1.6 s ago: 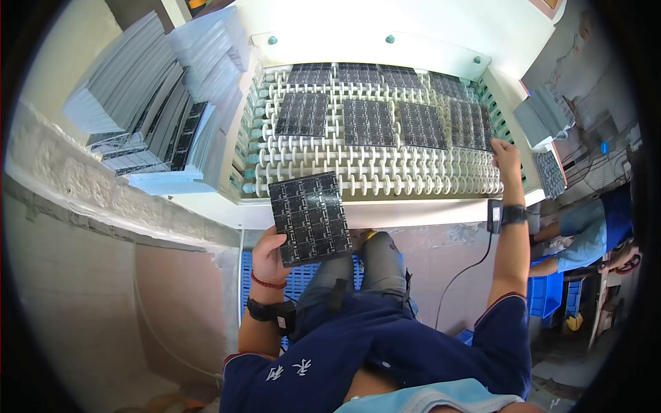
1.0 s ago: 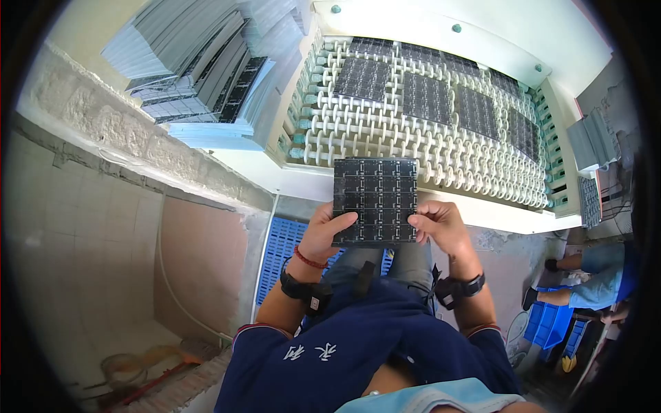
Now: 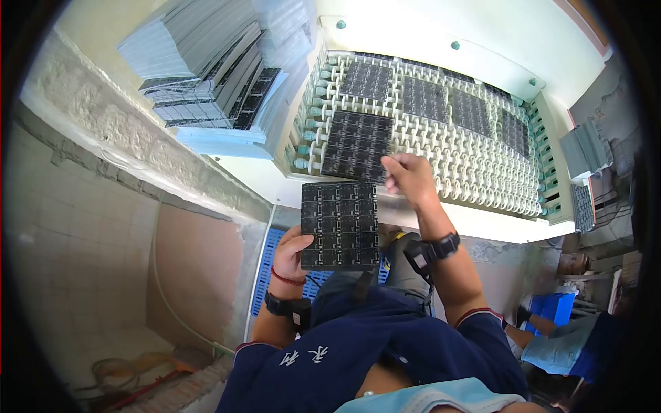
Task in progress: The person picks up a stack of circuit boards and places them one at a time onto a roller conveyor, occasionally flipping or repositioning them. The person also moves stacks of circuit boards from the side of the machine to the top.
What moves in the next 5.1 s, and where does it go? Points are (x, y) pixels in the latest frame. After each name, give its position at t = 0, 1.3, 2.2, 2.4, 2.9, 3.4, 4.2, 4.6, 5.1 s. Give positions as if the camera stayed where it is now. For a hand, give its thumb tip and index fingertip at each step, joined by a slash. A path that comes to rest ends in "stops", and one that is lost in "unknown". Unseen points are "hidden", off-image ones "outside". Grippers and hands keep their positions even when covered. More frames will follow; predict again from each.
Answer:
stack of black circuit boards: (340, 225) hidden (385, 219) (376, 220) (389, 212) (388, 208) (438, 176) (496, 183) (524, 171)
black circuit board: hidden (488, 160) (483, 107) stops
patterned black circuit board: hidden hidden hidden hidden hidden hidden (359, 161) (361, 153) (370, 129)
patterned black circuit board: hidden hidden hidden hidden hidden hidden (400, 172) (420, 169) (427, 155)
black circuit board: hidden hidden hidden hidden hidden hidden hidden (471, 178) (481, 156)
right hand: (385, 158)/(384, 166) (500, 169)/(496, 177) (425, 236)/(423, 235) (403, 237)/(402, 239) (411, 234)/(408, 232) (416, 234)/(416, 230) (455, 193)/(455, 200) (517, 199)/(514, 201) (575, 224)/(572, 228)

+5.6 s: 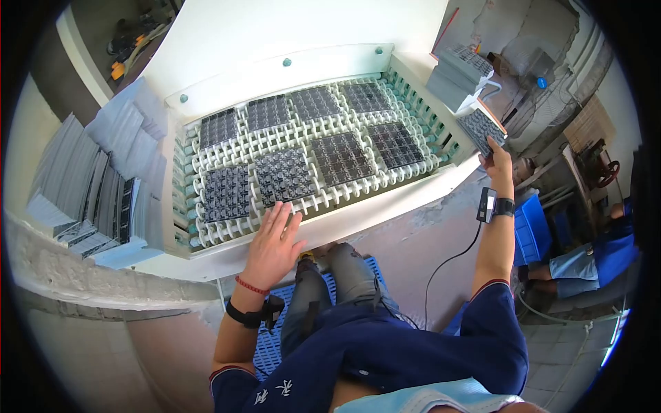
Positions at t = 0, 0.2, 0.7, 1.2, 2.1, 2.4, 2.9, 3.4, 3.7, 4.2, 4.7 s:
stack of patterned circuit boards: (482, 131) (474, 153) (284, 242) (254, 255) (230, 285) (229, 285) (226, 272) (226, 275) (234, 276) (250, 266) (251, 268)
patterned black circuit board: hidden hidden hidden hidden (258, 226) (213, 208) stops
patterned black circuit board: hidden hidden hidden hidden hidden hidden (218, 239) (241, 190) stops
patterned black circuit board: hidden hidden hidden hidden hidden hidden hidden (310, 176) (309, 161) stops
patterned black circuit board: hidden hidden hidden hidden hidden hidden hidden hidden (393, 145) (357, 142) (357, 142)
left hand: (302, 241)/(299, 215) (296, 252)/(291, 224) (244, 249)/(282, 238) (237, 268)/(249, 251) (217, 306)/(219, 286) (213, 305)/(213, 288) (222, 282)/(222, 268) (218, 290)/(219, 274) (217, 296)/(223, 272) (240, 284)/(239, 265) (242, 286)/(241, 269)
right hand: (490, 136)/(487, 139) (483, 164)/(479, 162) (312, 242)/(303, 229) (295, 251)/(301, 251) (303, 230)/(303, 231) (258, 230)/(258, 232) (289, 221)/(295, 228) (373, 163)/(377, 170) (420, 140)/(423, 149) (303, 260)/(302, 259) (295, 270)/(297, 272)

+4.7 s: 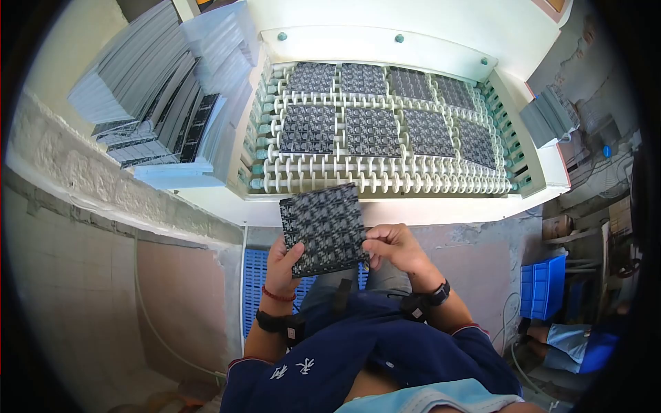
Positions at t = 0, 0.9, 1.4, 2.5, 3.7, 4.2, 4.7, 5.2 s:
stack of patterned circuit boards: (323, 229) (293, 242) (301, 224) (307, 225) (324, 224) (322, 225) (326, 225) (330, 227)
patterned black circuit board: hidden hidden (329, 197) (370, 83) stops
left hand: (302, 245)/(305, 227) (267, 258)/(272, 239) (285, 233)/(288, 216) (289, 237)/(293, 221) (297, 239)/(314, 226) (299, 241)/(309, 224) (307, 243)/(312, 225) (305, 240)/(312, 229)
right hand: (364, 245)/(363, 247) (332, 198)/(329, 204) (367, 203)/(370, 214) (495, 177)/(494, 174) (351, 250)/(359, 255) (359, 243)/(360, 243) (363, 239)/(364, 240) (370, 235)/(371, 242)

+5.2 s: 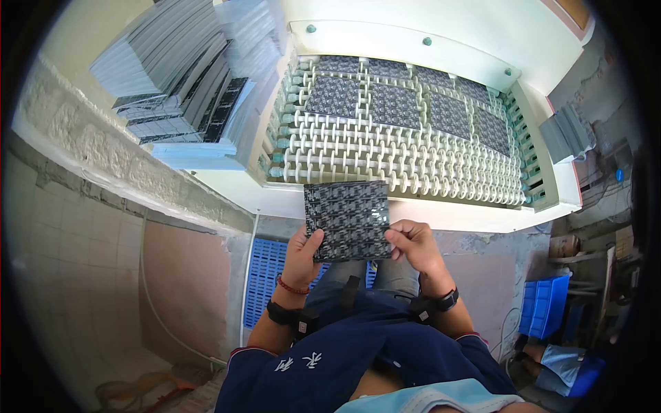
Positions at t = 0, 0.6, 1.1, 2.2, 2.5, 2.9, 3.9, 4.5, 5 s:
stack of patterned circuit boards: (347, 221) (259, 250) (324, 208) (386, 213) (429, 207) (389, 204) (373, 172) (436, 150) (436, 150)
patterned black circuit board: hidden (314, 170) (426, 72) stops
patterned black circuit board: hidden hidden (394, 162) (423, 75) stops
patterned black circuit board: hidden hidden hidden (500, 165) (522, 138) stops
patterned black circuit board: hidden hidden hidden hidden hidden hidden (427, 178) (465, 159) (465, 159)
left hand: (321, 232)/(329, 221) (261, 235)/(279, 224) (299, 220)/(313, 211) (305, 215)/(325, 207) (320, 215)/(338, 208) (319, 219)/(340, 216) (300, 194)/(316, 202) (255, 210)/(273, 208) (245, 221)/(259, 218)
right hand: (386, 233)/(386, 240) (358, 176)/(357, 183) (428, 176)/(429, 176) (519, 178)/(520, 177) (400, 238)/(395, 236) (381, 236)/(381, 244) (431, 200)/(426, 209) (588, 145)/(603, 153) (597, 144)/(592, 150)

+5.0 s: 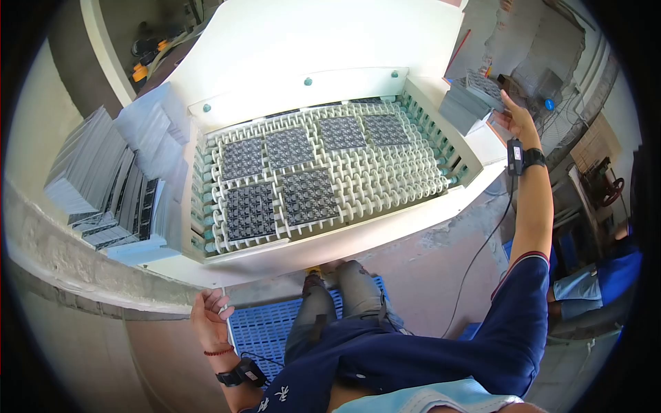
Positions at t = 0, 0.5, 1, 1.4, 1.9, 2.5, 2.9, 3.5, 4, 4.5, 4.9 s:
thick stack of patterned circuit boards: (485, 89) (491, 105) (394, 197) (304, 246) (295, 263) (286, 278) (288, 268) (279, 280) (261, 294) (266, 299) (285, 267)
patterned black circuit board: hidden hidden hidden hidden hidden (351, 158) (332, 141) stops
patterned black circuit board: hidden hidden hidden hidden hidden hidden (318, 225) (364, 131) stops
patterned black circuit board: hidden hidden hidden hidden hidden hidden hidden hidden (246, 257) (231, 173) (231, 173)
patterned black circuit board: hidden hidden hidden hidden hidden hidden hidden hidden hidden (274, 204) (283, 152)
left hand: (196, 296)/(208, 291) (206, 294)/(216, 291) (283, 247)/(316, 246) (264, 256)/(290, 237) (280, 274)/(283, 256) (267, 289)/(271, 272) (270, 276)/(277, 260) (258, 294)/(263, 278) (240, 301)/(246, 289) (238, 316)/(251, 297) (266, 283)/(268, 266)
right hand: (499, 95)/(499, 102) (509, 113)/(508, 118) (432, 199)/(422, 199) (333, 250)/(329, 236) (332, 264)/(335, 263) (375, 165)/(381, 164) (359, 217)/(358, 221) (387, 157)/(391, 157) (280, 253)/(283, 258) (300, 202)/(303, 211) (312, 258)/(315, 259)

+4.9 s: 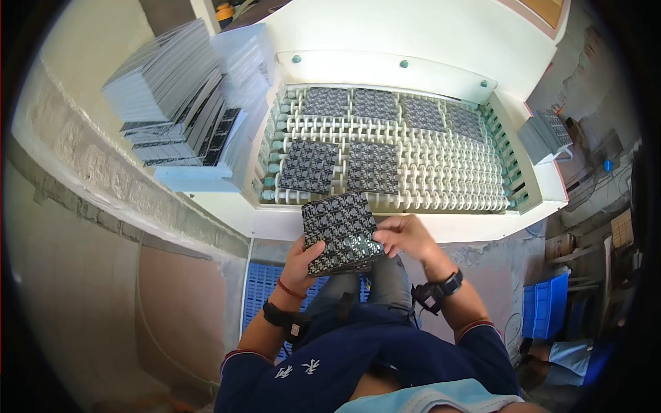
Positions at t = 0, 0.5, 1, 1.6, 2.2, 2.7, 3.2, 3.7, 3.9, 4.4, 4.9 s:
thick stack of patterned circuit boards: (342, 233) (340, 237) (330, 248) (311, 257) (297, 278) (326, 266) (360, 238) (352, 237) (351, 240) (347, 252) (340, 261)
patterned black circuit board: hidden (441, 157) (436, 117) stops
patterned black circuit board: hidden hidden (481, 163) (478, 137) stops
patterned black circuit board: hidden hidden hidden (333, 238) (314, 187) (331, 163) stops
patterned black circuit board: hidden hidden hidden hidden hidden (382, 181) (409, 161) stops
patterned black circuit board: hidden hidden hidden hidden hidden (417, 180) (457, 167) stops
left hand: (322, 244)/(328, 228) (325, 244)/(331, 229) (303, 261)/(317, 239) (295, 263)/(301, 247) (281, 288)/(288, 269) (308, 273)/(315, 256) (341, 245)/(348, 230) (337, 244)/(340, 227) (334, 249)/(339, 232) (333, 260)/(337, 243) (327, 271)/(329, 254)
right hand: (376, 232)/(376, 234) (457, 168)/(456, 173) (496, 173)/(499, 174) (370, 243)/(370, 245) (350, 188)/(348, 197) (441, 185)/(440, 197) (428, 223)/(425, 225) (502, 189)/(499, 193) (501, 189)/(507, 187) (389, 263)/(387, 262) (372, 272)/(370, 273)

